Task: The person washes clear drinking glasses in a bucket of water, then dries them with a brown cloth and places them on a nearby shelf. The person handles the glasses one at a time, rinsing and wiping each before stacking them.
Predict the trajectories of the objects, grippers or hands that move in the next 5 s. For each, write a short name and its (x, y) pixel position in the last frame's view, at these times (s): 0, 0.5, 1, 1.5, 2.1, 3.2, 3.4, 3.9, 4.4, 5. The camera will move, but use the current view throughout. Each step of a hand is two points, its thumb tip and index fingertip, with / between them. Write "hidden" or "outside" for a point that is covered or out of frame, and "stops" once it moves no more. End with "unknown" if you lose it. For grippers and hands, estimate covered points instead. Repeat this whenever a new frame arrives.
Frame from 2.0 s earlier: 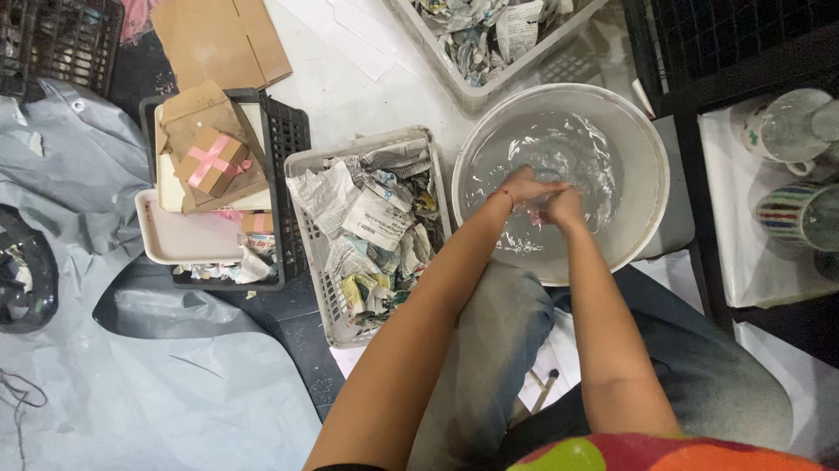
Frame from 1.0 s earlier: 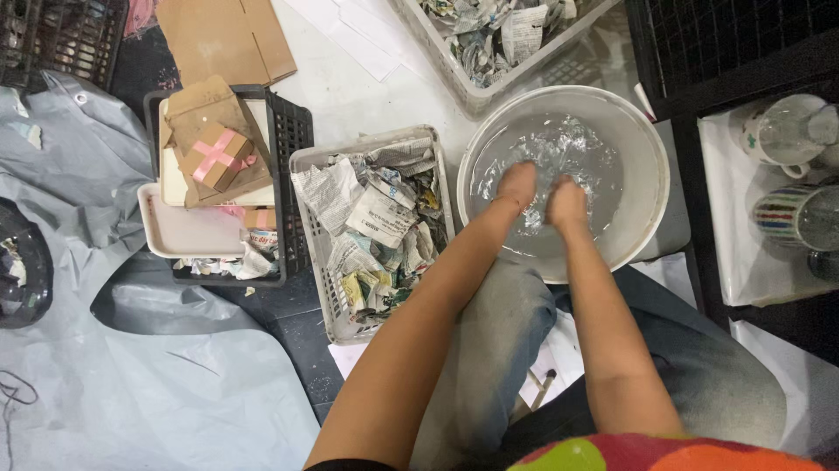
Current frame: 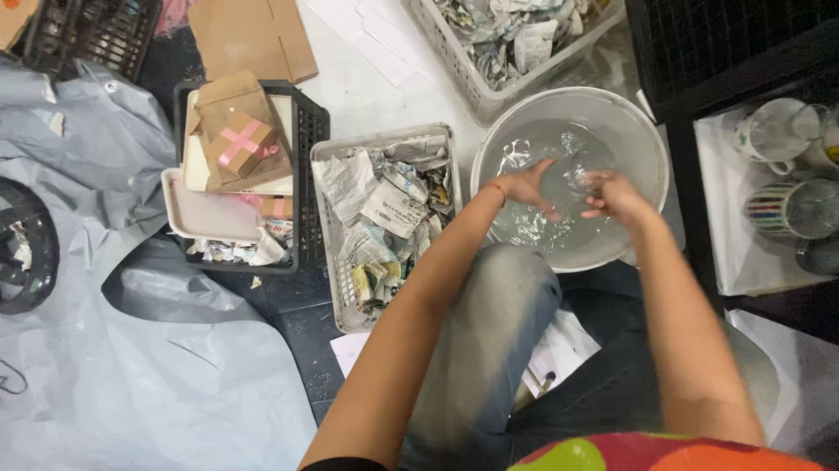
tall clear drinking glass: (572, 182) (557, 183) (539, 196) (608, 158) (583, 179) (538, 188) (549, 225) (555, 199) (555, 166) (579, 185)
left hand: (556, 222)/(561, 159) (524, 218)/(523, 183) (515, 231)/(512, 203) (530, 154)/(558, 138) (536, 179)/(519, 143) (545, 177)/(534, 145) (522, 193)/(545, 142) (548, 188)/(562, 152) (593, 198)/(572, 164) (585, 204)/(565, 158)
right hand: (593, 182)/(581, 178) (592, 182)/(591, 173) (539, 219)/(556, 169) (552, 189)/(588, 147) (629, 147)/(642, 150) (541, 245)/(556, 209) (559, 280)/(540, 247) (547, 251)/(544, 230) (555, 231)/(589, 187) (561, 222)/(580, 214)

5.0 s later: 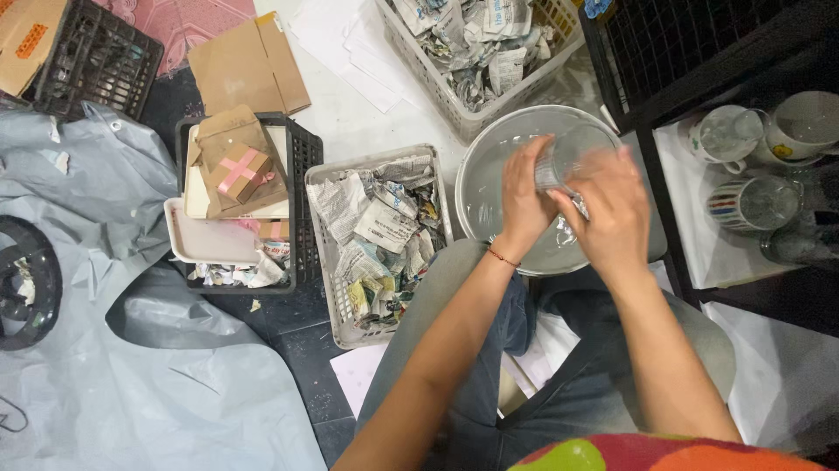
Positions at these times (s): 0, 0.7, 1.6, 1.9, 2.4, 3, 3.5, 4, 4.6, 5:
tall clear drinking glass: (566, 160) (587, 167) (533, 173) (524, 178) (527, 177) (530, 175) (527, 174) (525, 174) (504, 169) (492, 159)
left hand: (574, 180)/(550, 136) (536, 152)/(540, 153) (492, 153)/(495, 150) (470, 152)/(485, 150) (475, 151)/(488, 149) (479, 149)/(488, 149) (478, 150)/(486, 150) (477, 151)/(482, 152) (504, 145)/(485, 147) (518, 145)/(492, 143)
right hand: (553, 194)/(570, 183) (610, 172)/(609, 181) (564, 186)/(548, 189) (609, 190)/(594, 187) (603, 189)/(594, 191) (608, 170)/(593, 169) (611, 163)/(604, 168) (608, 163)/(597, 166) (558, 194)/(557, 197) (536, 218)/(546, 215)

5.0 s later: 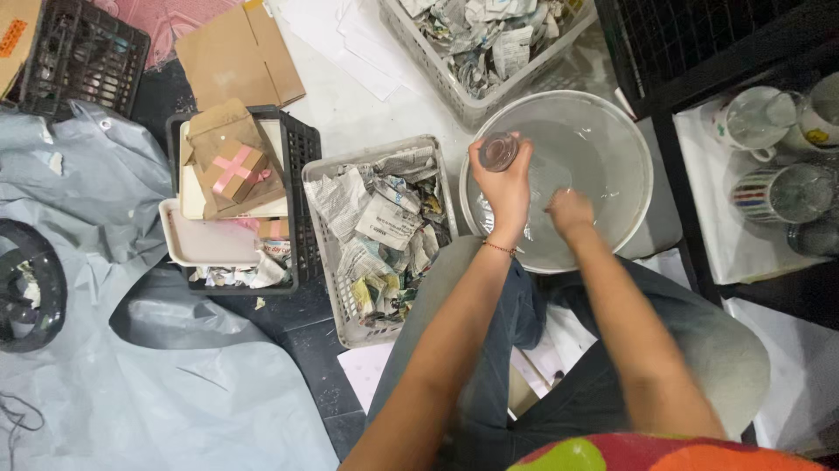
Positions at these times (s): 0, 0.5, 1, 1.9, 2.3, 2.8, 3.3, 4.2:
tall clear drinking glass: (499, 157) (503, 159) (540, 174) (572, 175) (615, 152) (543, 166) stops
left hand: (527, 142)/(499, 140) (529, 145)/(504, 143) (512, 145)/(506, 139) (598, 185)/(584, 144) (594, 175)/(589, 148) (562, 166)/(541, 146) (556, 173)/(526, 155) (564, 169)/(532, 156)
right hand: (545, 212)/(556, 208) (586, 214)/(594, 213) (620, 206)/(617, 206) (562, 208)/(593, 152) (581, 190)/(598, 153) (582, 161)/(560, 172) (581, 169)/(561, 183) (577, 192)/(557, 201)

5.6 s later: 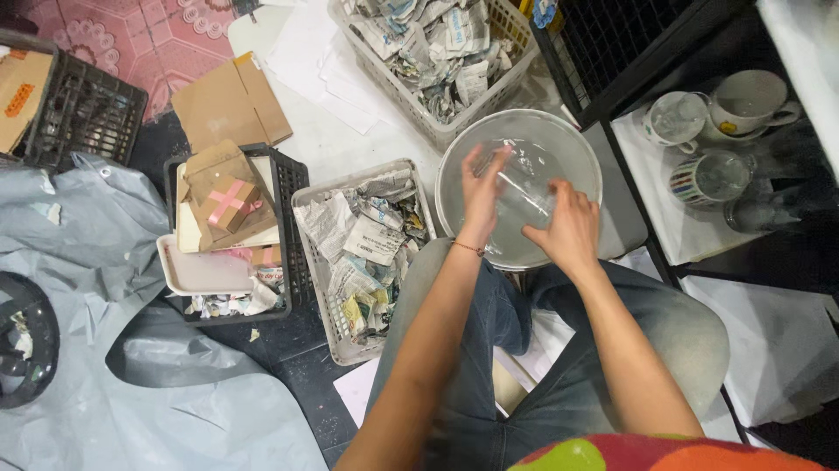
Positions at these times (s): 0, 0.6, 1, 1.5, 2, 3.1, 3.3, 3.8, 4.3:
tall clear drinking glass: (516, 187) (515, 201) (562, 222) outside outside hidden hidden hidden hidden
left hand: (501, 157)/(484, 146) (526, 187)/(515, 170) (524, 171)/(531, 174) (818, 353)/(795, 348) outside outside outside/(761, 469) outside/(722, 464) outside
right hand: (526, 230)/(552, 183) (512, 231)/(551, 181) (604, 317)/(634, 276) unknown

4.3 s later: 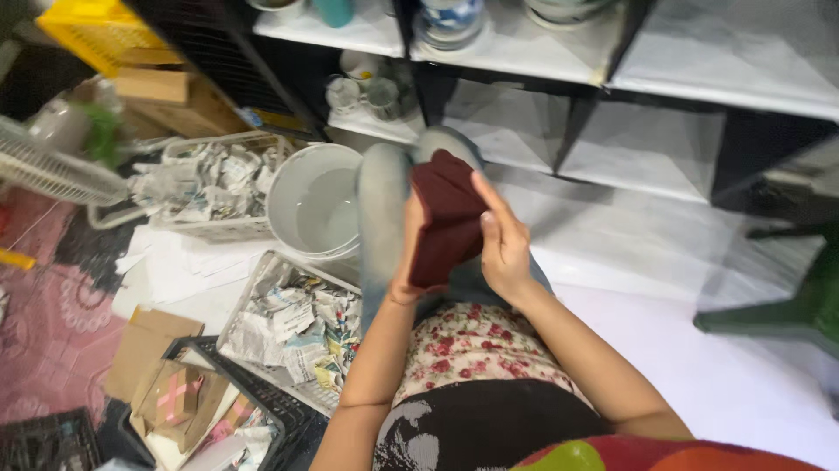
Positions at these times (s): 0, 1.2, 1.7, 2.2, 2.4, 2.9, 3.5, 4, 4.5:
tall clear drinking glass: hidden (448, 208) (544, 189) (542, 218) (548, 206) (559, 207) (552, 205) (572, 224) (576, 239)
brown cloth: (446, 220) (490, 248) (522, 229) (521, 248) (524, 237) (535, 231) (535, 216) (546, 242) (552, 252)
left hand: (463, 215)/(441, 175) (446, 198)/(451, 170) (538, 258)/(482, 171) (522, 296)/(536, 234) (532, 287)/(535, 221) (509, 277)/(529, 216) (532, 282)/(516, 210) (512, 245)/(542, 233) (530, 313)/(554, 246)
right hand: (485, 210)/(477, 177) (503, 287)/(489, 207) (520, 222)/(564, 158) (524, 267)/(512, 198) (518, 247)/(526, 179) (562, 244)/(546, 169) (530, 228)/(543, 167) (575, 229)/(555, 167) (545, 238)/(545, 168)

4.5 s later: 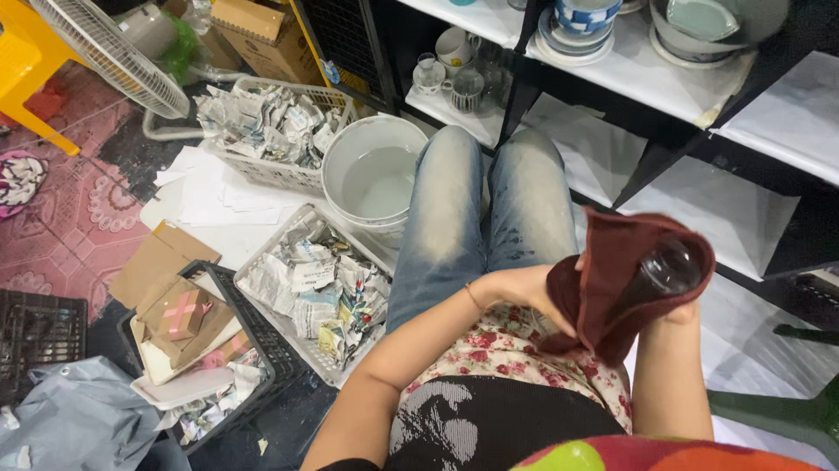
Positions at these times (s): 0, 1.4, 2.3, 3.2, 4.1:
tall clear drinking glass: (649, 275) (616, 263) (582, 263) (585, 250) (508, 215)
brown cloth: (619, 281) (622, 244) (594, 238) (632, 218) (546, 252)
left hand: (576, 334)/(614, 279) (569, 268)/(572, 215) (575, 301)/(581, 244) (592, 293)/(591, 224) (497, 208)/(538, 203)
right hand: (627, 263)/(641, 199) (632, 278)/(643, 210) (588, 231)/(596, 188) (675, 181)/(648, 182) (552, 260)/(565, 239)

